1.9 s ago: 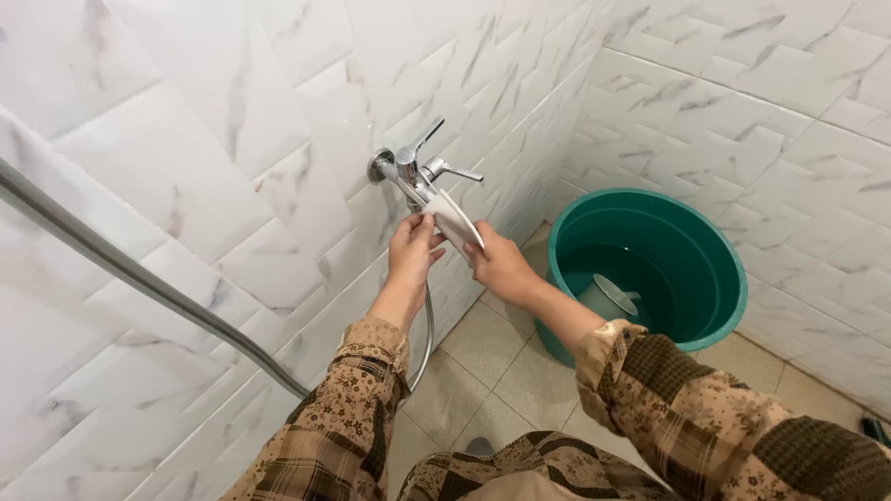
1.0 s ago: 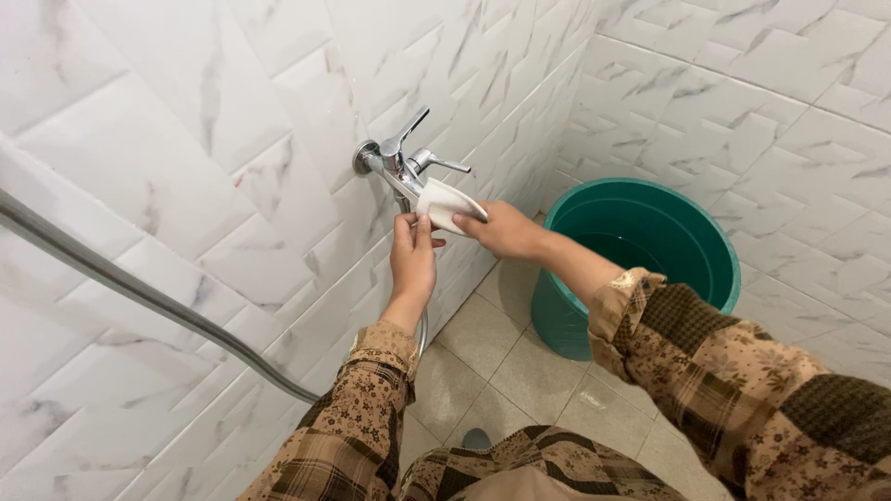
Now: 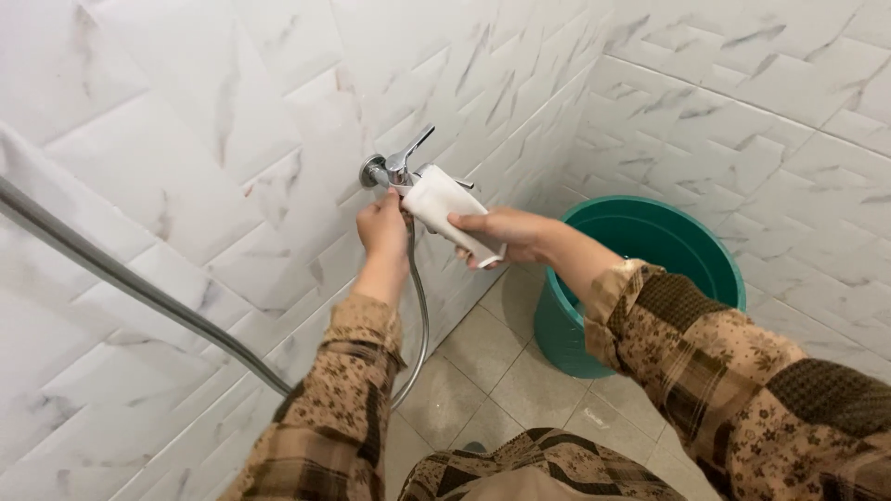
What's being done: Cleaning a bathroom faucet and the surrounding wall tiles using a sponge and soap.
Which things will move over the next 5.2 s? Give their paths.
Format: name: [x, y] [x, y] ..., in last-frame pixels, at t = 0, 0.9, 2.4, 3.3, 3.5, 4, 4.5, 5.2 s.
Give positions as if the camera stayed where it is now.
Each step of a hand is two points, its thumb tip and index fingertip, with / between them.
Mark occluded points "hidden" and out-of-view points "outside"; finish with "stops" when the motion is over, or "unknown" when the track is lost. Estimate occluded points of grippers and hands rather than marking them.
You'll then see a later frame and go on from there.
white folded paper with droplet drawing: [451, 214] [451, 215] [699, 345] outside outside outside outside outside
left hand: [392, 190]/[405, 200] [388, 183]/[394, 190] [682, 314]/[692, 311] outside outside outside outside outside
right hand: [449, 219]/[453, 239] [471, 232]/[469, 240] [712, 413]/[748, 378] outside outside outside outside outside

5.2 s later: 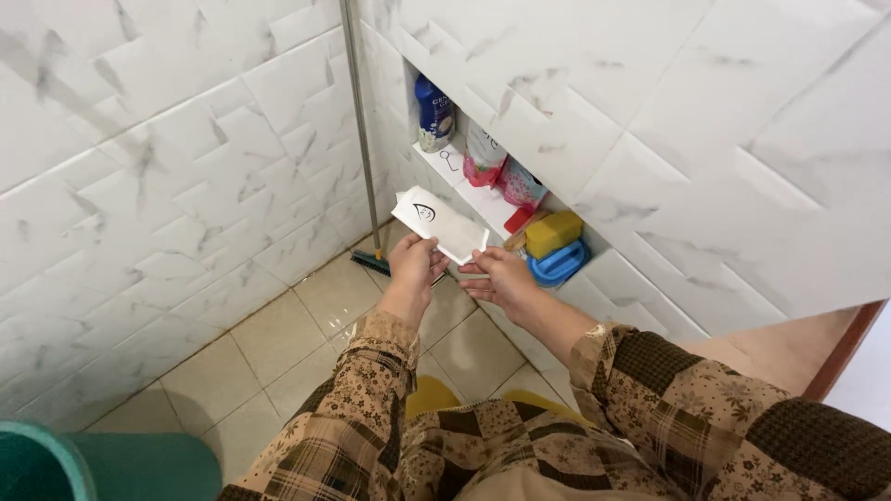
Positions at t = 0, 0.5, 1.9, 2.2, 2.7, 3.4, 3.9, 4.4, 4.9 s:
white folded paper with droplet drawing: [440, 224] [453, 195] [467, 183] [455, 187] stops
yellow sponge: [553, 232] [553, 232] [553, 232] [543, 197] [538, 197] [499, 172] [465, 157] [373, 90] outside
left hand: [434, 238]/[434, 232] [458, 189]/[456, 186] [510, 169]/[504, 171] [544, 173]/[533, 170] [545, 185]/[530, 175] [505, 182]/[490, 164] [464, 209]/[458, 161] [323, 112]/[328, 103] outside
right hand: [475, 251]/[469, 257] [502, 210]/[499, 206] [552, 189]/[545, 190] [556, 204]/[551, 203] [562, 213]/[556, 211] [549, 188]/[548, 193] [520, 181]/[513, 169] [402, 87]/[407, 83] outside

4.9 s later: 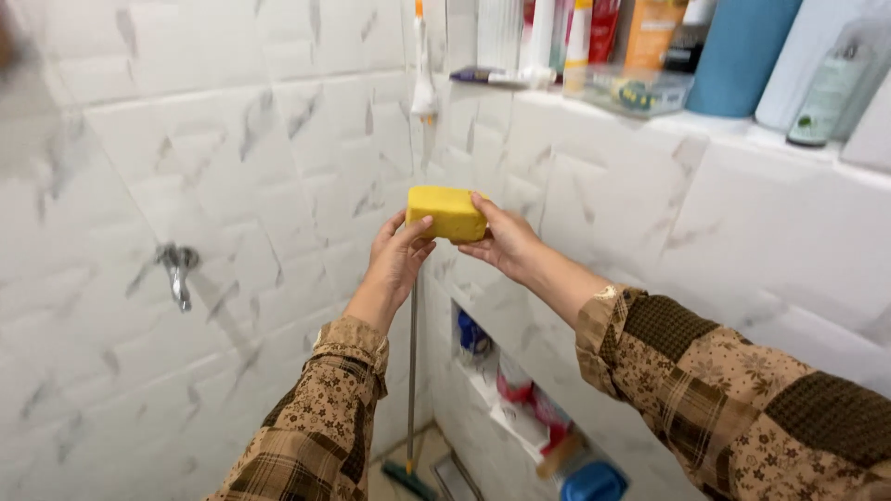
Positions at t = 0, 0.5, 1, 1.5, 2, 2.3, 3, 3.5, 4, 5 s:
yellow sponge: [445, 213] [405, 120] [401, 66] [406, 63] [400, 64] [416, 61] [416, 62] [416, 60] [415, 62] [401, 54]
left hand: [428, 220]/[412, 208] [386, 123]/[380, 122] [383, 73]/[378, 78] [389, 67]/[379, 68] [382, 69]/[371, 71] [392, 64]/[392, 62] [392, 63]/[397, 64] [392, 63]/[400, 64] [393, 67]/[398, 65] [384, 75]/[376, 64]
right hand: [477, 195]/[465, 205] [445, 109]/[435, 125] [445, 75]/[438, 57] [457, 61]/[438, 11] [466, 44]/[437, 10] [461, 46]/[431, 12] [459, 44]/[427, 12] [462, 42]/[428, 9] [457, 43]/[429, 14] [448, 46]/[421, 13]

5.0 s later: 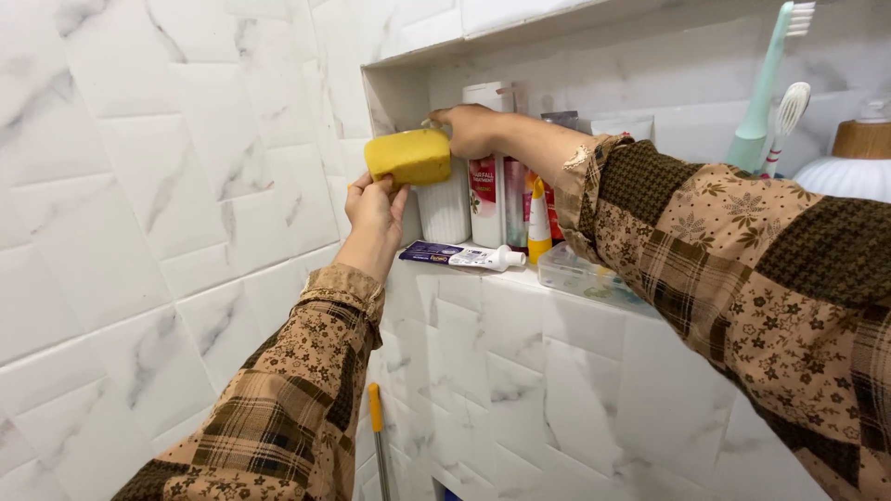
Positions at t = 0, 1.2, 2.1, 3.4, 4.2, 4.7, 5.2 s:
yellow sponge: [408, 156] [385, 173] [334, 364] outside hidden hidden hidden
left hand: [388, 179]/[378, 167] [368, 199]/[355, 189] [269, 363]/[288, 354] outside unknown
right hand: [461, 147]/[430, 115] [462, 151]/[451, 125] [373, 377]/[373, 334] outside unknown

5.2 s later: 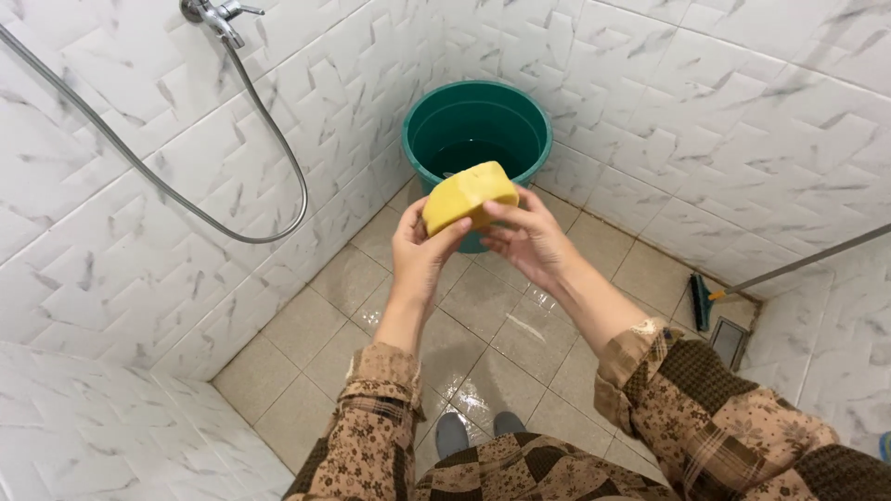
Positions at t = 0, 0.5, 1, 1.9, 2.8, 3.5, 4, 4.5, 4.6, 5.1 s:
yellow sponge: [469, 198] [473, 217] [426, 226] [250, 180] [270, 57] [235, 41] [221, 15] [217, 16] [207, 16] [205, 23]
left hand: [469, 223]/[450, 197] [478, 253]/[443, 209] [440, 256]/[402, 235] [264, 205]/[228, 188] [213, 80]/[228, 87] [180, 12]/[188, 13] [187, 23]/[186, 12] [205, 67]/[188, 7] stops
right hand: [490, 207]/[495, 184] [490, 191]/[477, 200] [437, 206]/[426, 217] [263, 132]/[252, 164] [278, 27]/[262, 51] [231, 50]/[241, 19] [228, 29]/outside [206, 23]/outside [205, 36]/[213, 0] [211, 46]/[200, 14]

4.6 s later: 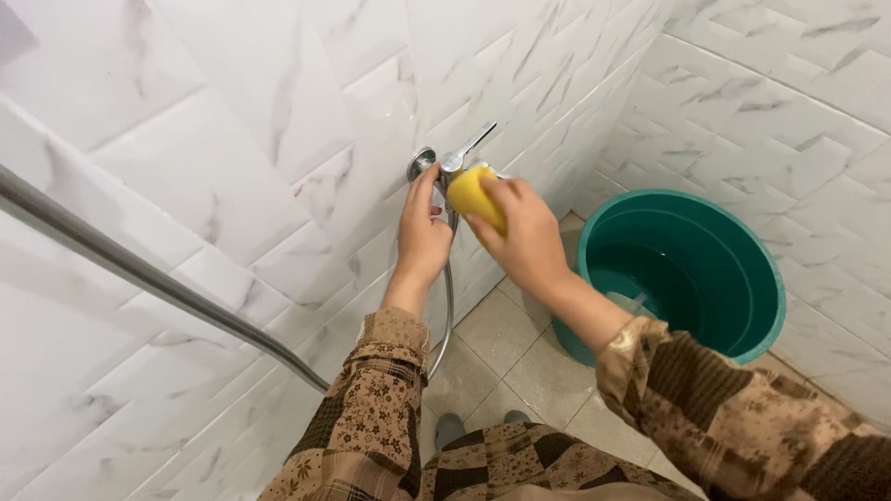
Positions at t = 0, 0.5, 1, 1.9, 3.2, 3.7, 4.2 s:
yellow sponge: [476, 198] [475, 207] [480, 211] [473, 194] [516, 227] [518, 235] [505, 242]
left hand: [436, 223]/[437, 166] [435, 227]/[438, 165] [438, 228]/[438, 163] [437, 231]/[435, 163] [435, 239]/[435, 164] stops
right hand: [470, 218]/[486, 182] [474, 229]/[472, 197] [483, 232]/[481, 203] [474, 210]/[480, 180] [510, 220]/[497, 212] [512, 226]/[500, 219] [498, 234]/[501, 225]

